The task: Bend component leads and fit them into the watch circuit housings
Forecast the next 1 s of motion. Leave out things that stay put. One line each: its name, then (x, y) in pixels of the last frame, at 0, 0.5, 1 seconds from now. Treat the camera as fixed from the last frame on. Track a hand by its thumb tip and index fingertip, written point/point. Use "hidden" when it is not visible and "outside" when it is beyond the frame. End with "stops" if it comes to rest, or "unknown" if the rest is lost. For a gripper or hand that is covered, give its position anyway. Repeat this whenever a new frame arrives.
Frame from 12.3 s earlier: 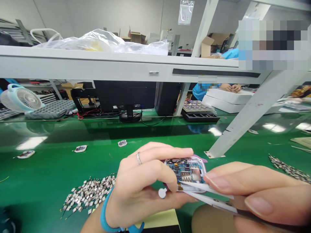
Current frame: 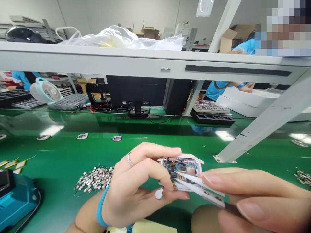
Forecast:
white-tipped metal tweezers: (221, 199) (225, 198) (229, 197)
left hand: (187, 194)/(168, 190) (188, 196)/(171, 197) (191, 206)/(177, 187)

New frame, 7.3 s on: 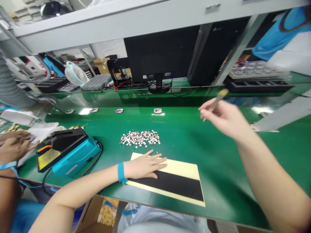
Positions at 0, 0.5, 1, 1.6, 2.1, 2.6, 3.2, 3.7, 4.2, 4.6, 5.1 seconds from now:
white-tipped metal tweezers: (213, 106) (186, 153) (188, 152) (196, 150) (197, 148) (195, 157) (193, 159) (204, 155) (169, 159) (168, 159) (170, 158)
left hand: (157, 179)/(167, 167) (160, 144)/(159, 142) (161, 143)/(161, 144) (164, 145)/(166, 145) (165, 143)/(168, 144) (166, 142)/(170, 142) stops
right hand: (202, 112)/(201, 112) (181, 153)/(182, 151) (183, 159)/(183, 151) (192, 156)/(195, 153) (193, 149)/(197, 150) (187, 163)/(183, 150) (189, 167)/(181, 152) (201, 162)/(197, 153) (167, 153)/(166, 152) (168, 152)/(166, 154) (172, 159)/(166, 153)

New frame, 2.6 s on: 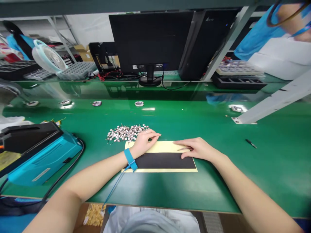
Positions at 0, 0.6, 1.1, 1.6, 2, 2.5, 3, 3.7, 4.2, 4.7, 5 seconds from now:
white-tipped metal tweezers: (187, 149) (185, 151) (194, 146) (161, 153) (160, 153) (162, 152) (161, 151) (172, 131) (172, 132) (171, 130) (177, 129)
small square component with wire leads: (160, 136) (159, 132) (160, 131) (159, 132) (159, 132) (159, 131) (159, 131) (160, 134) (160, 135) (161, 135) (169, 135)
left hand: (158, 135)/(162, 135) (158, 133)/(161, 133) (159, 135)/(162, 134) (158, 135)/(162, 133) (157, 135)/(162, 134) (158, 135)/(162, 133) (158, 135)/(162, 133) (160, 138)/(163, 134) (160, 139)/(162, 136) (161, 140)/(164, 133) (152, 129)/(153, 125)
right hand: (179, 156)/(175, 143) (180, 159)/(173, 145) (192, 153)/(188, 145) (159, 146)/(158, 145) (160, 146)/(158, 148) (163, 152)/(158, 146) (163, 150)/(158, 148) (161, 138)/(162, 139) (161, 140)/(162, 141) (161, 139)/(164, 137) (170, 137)/(172, 135)

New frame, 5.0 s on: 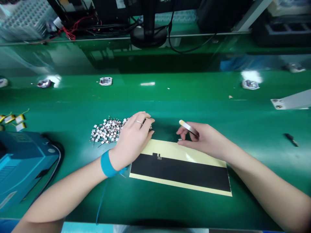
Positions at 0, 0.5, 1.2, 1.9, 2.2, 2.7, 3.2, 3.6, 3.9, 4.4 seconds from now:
white-tipped metal tweezers: (190, 129) (169, 165) (165, 168) (166, 162) (182, 136) (180, 138) (182, 136) (179, 134) (185, 124) (182, 125)
small square component with wire leads: hidden hidden (164, 139) (163, 139) (162, 141) (164, 146) (165, 149) (167, 149) (175, 133) hidden
left hand: (151, 130)/(154, 122) (151, 132)/(153, 131) (165, 141)/(165, 139) (162, 141)/(163, 141) (162, 144)/(162, 142) (163, 149)/(164, 146) (164, 151)/(167, 149) (167, 153)/(171, 149) (155, 132)/(156, 125) (156, 133)/(157, 132)
right hand: (178, 142)/(182, 137) (171, 178)/(172, 166) (177, 158)/(166, 154) (170, 163)/(166, 161) (167, 145)/(169, 148) (165, 148)/(168, 151) (166, 151)/(179, 151) (166, 153)/(169, 147) (177, 135)/(178, 134) (180, 131)/(182, 131)

